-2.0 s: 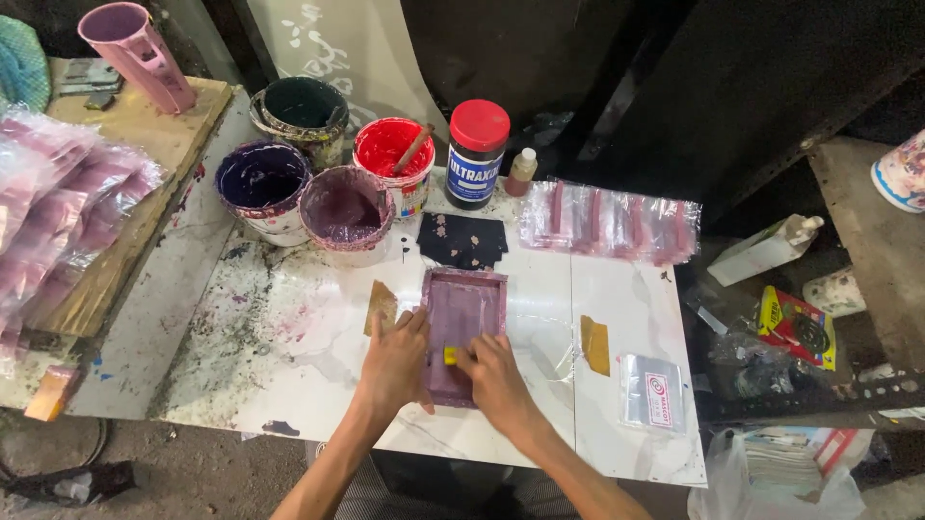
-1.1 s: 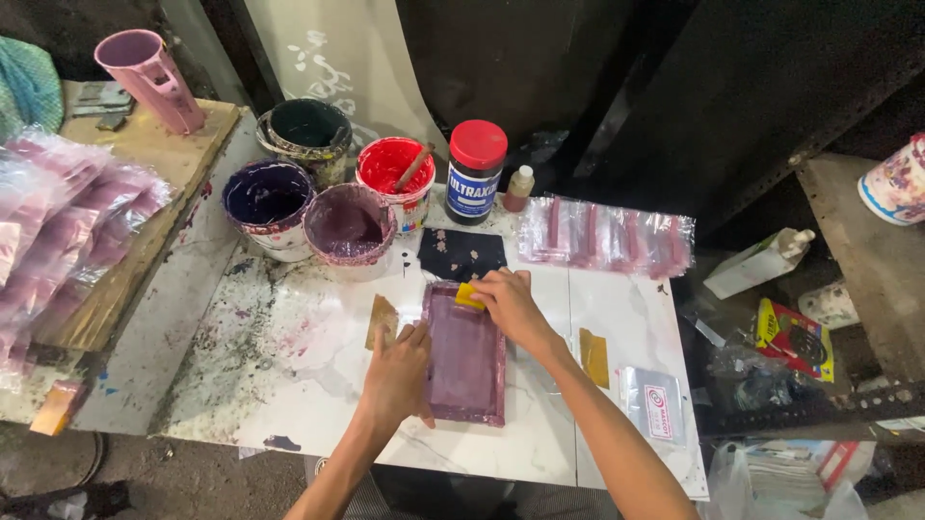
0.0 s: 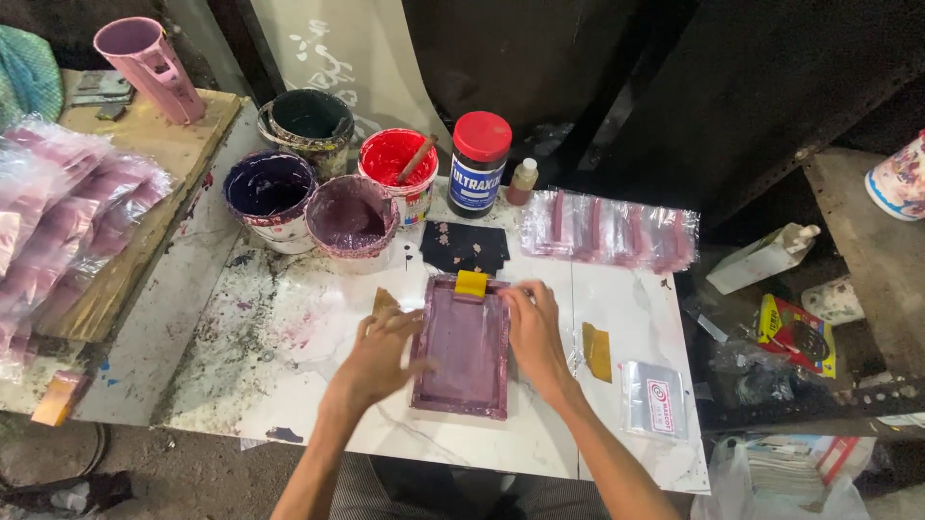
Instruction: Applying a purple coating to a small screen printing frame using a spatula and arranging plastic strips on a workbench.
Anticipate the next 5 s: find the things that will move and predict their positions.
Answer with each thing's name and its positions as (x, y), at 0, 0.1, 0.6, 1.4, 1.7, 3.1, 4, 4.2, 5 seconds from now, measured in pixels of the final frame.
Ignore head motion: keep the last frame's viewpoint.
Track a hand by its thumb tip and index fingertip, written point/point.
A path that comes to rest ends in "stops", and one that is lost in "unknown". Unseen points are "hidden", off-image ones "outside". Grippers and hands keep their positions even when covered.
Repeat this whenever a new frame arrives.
left hand: (432, 368)/(422, 330) (387, 349)/(400, 321) (377, 346)/(398, 342) (390, 341)/(398, 350) (388, 341)/(396, 350) (388, 341)/(398, 345) (392, 342)/(399, 348) (392, 342)/(400, 348) (392, 351)/(400, 349)
right hand: (509, 300)/(497, 296) (513, 324)/(508, 314) (497, 364)/(510, 327) (498, 366)/(508, 332) stops

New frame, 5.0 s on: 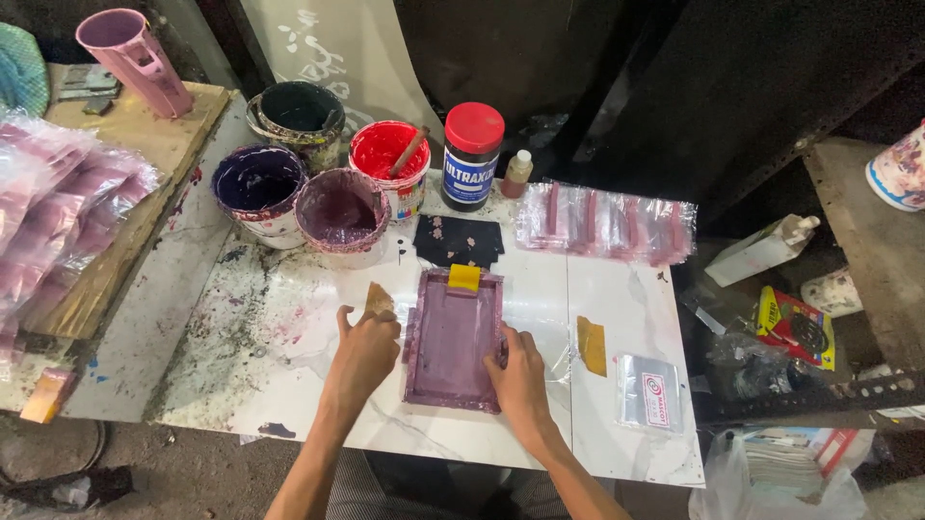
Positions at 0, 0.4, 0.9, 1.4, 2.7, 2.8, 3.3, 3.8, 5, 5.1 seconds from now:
small yellow squeegee: (464, 277) (464, 277) (464, 277) (463, 281) (448, 380) (449, 373) (467, 280) stops
left hand: (386, 345)/(395, 343) (395, 341)/(394, 325) (416, 341)/(412, 315) (442, 413)/(421, 319) (431, 412)/(420, 331) (433, 411)/(421, 332) (435, 415)/(421, 331) (442, 415)/(422, 326) (364, 356)/(396, 344) (369, 353)/(393, 348)
right hand: (491, 357)/(501, 329) (490, 359)/(501, 329) (490, 322)/(506, 309) (471, 288)/(463, 273) (455, 385)/(450, 392) (459, 373)/(456, 384) (470, 280)/(467, 283) (465, 281)/(456, 275) (492, 358)/(503, 320) (491, 361)/(503, 319)

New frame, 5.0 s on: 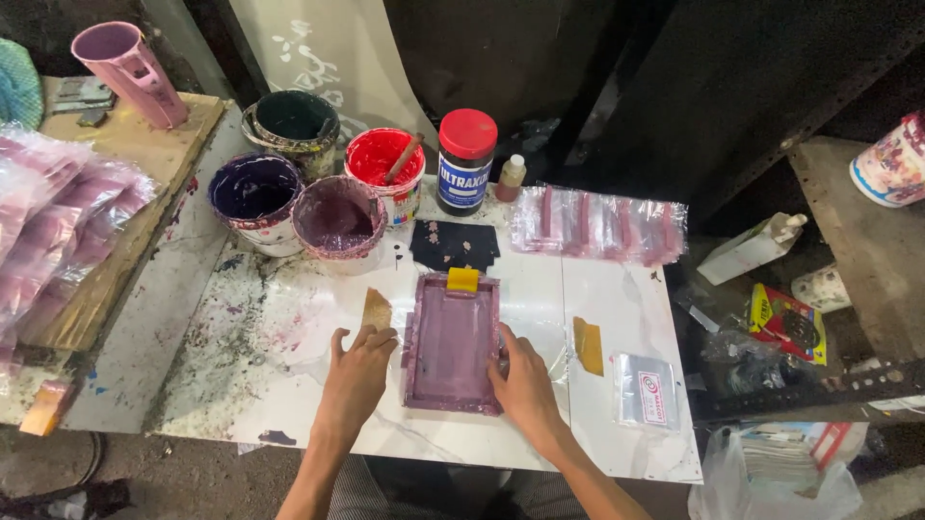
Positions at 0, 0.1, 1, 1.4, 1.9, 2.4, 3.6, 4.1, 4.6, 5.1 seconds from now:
small purple screen printing frame: (454, 342) (454, 342) (454, 343) (454, 343) (505, 351) stops
left hand: (363, 361)/(395, 349) (369, 359)/(392, 354) (374, 358)/(394, 356) (374, 358)/(394, 355) (371, 356)/(393, 352) (373, 355)/(390, 358) (370, 355)/(388, 361) (369, 354)/(387, 364) (369, 354)/(388, 353) (392, 348)/(426, 338)
right hand: (490, 361)/(500, 323) (490, 364)/(500, 322) (488, 367)/(498, 330) (488, 364)/(496, 331) (537, 371)/(546, 337) stops

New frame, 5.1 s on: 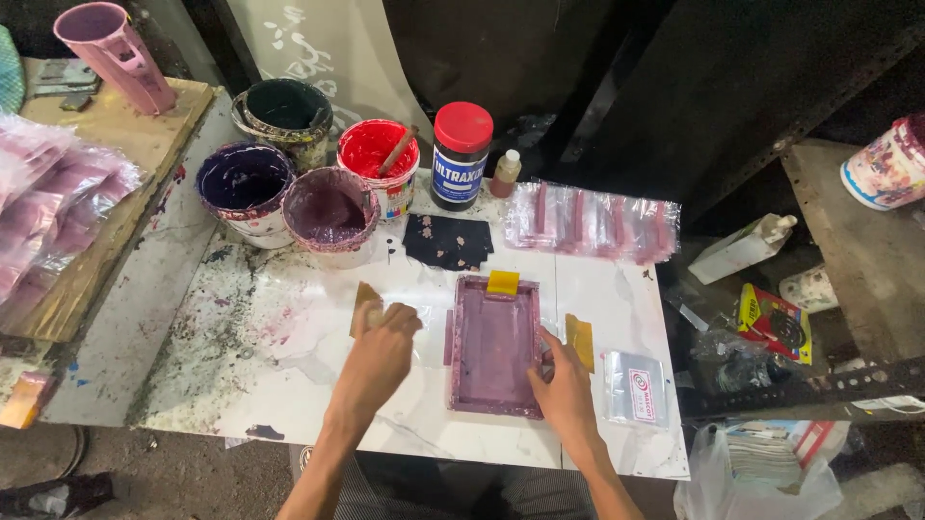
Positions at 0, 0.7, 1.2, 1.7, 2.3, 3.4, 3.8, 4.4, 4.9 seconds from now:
small yellow squeegee: (503, 283) (503, 283) (503, 283) (503, 283) (503, 283) (497, 358) (510, 329) (501, 300) (491, 377)
left hand: (384, 341)/(418, 332) (470, 381)/(464, 344) (462, 418)/(459, 333) (463, 420)/(458, 333) (462, 419)/(458, 334) (465, 418)/(461, 349) stops
right hand: (530, 368)/(540, 327) (531, 368)/(541, 327) (531, 367)/(540, 326) (533, 368)/(541, 327) (531, 368)/(542, 326) (501, 374)/(489, 375) (519, 335)/(508, 335) (509, 305)/(503, 308) (498, 395)/(486, 373)

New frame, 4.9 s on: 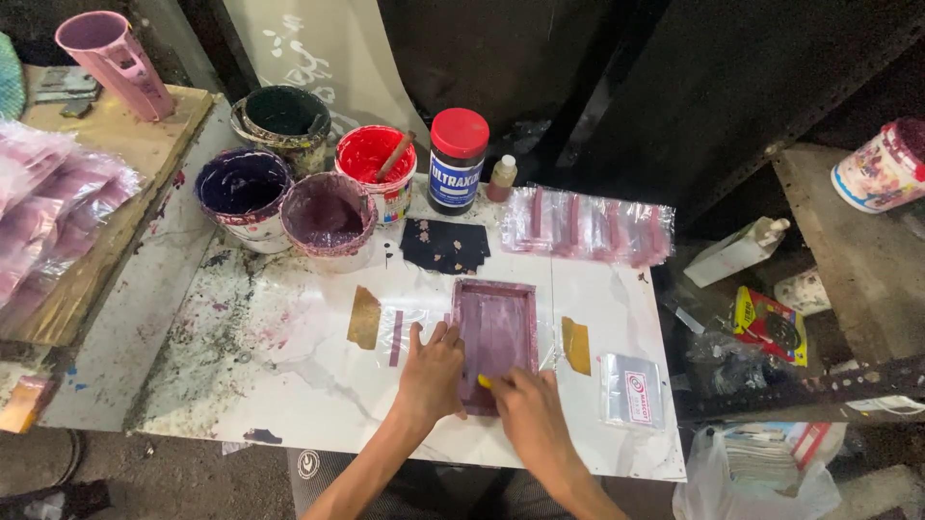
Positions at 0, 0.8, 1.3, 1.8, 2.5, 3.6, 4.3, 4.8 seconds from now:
small yellow squeegee: (488, 381) (489, 309) (491, 359) (491, 387) (495, 302) (489, 370) (506, 310) (497, 292)
right hand: (496, 399)/(483, 377) (496, 317)/(491, 313) (508, 371)/(490, 355) (527, 402)/(491, 387) (499, 303)/(498, 309) (512, 379)/(488, 369) (506, 316)/(506, 304) (498, 295)/(490, 286)

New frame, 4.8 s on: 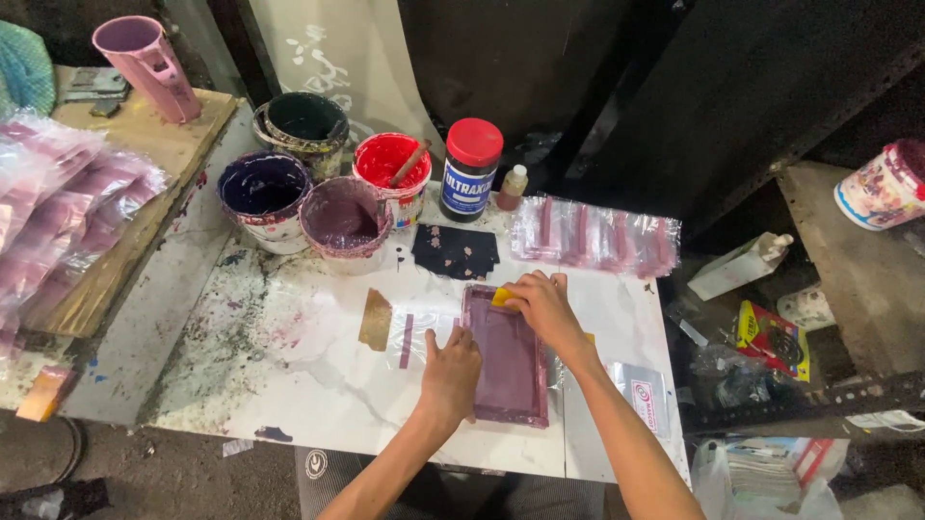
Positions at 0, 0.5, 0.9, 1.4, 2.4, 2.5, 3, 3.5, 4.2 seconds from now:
small yellow squeegee: (506, 298) (508, 290) (539, 282) stops
left hand: (471, 422)/(470, 357) (470, 422)/(469, 359) (468, 409)/(468, 351) (415, 366)/(430, 369) (423, 354)/(431, 369) (422, 354)/(432, 369) (422, 356)/(432, 371) (429, 357)/(438, 369) (426, 360)/(438, 375)
right hand: (506, 300)/(500, 291) (507, 293)/(500, 283) (535, 305)/(527, 304) (537, 375)/(546, 343) stops

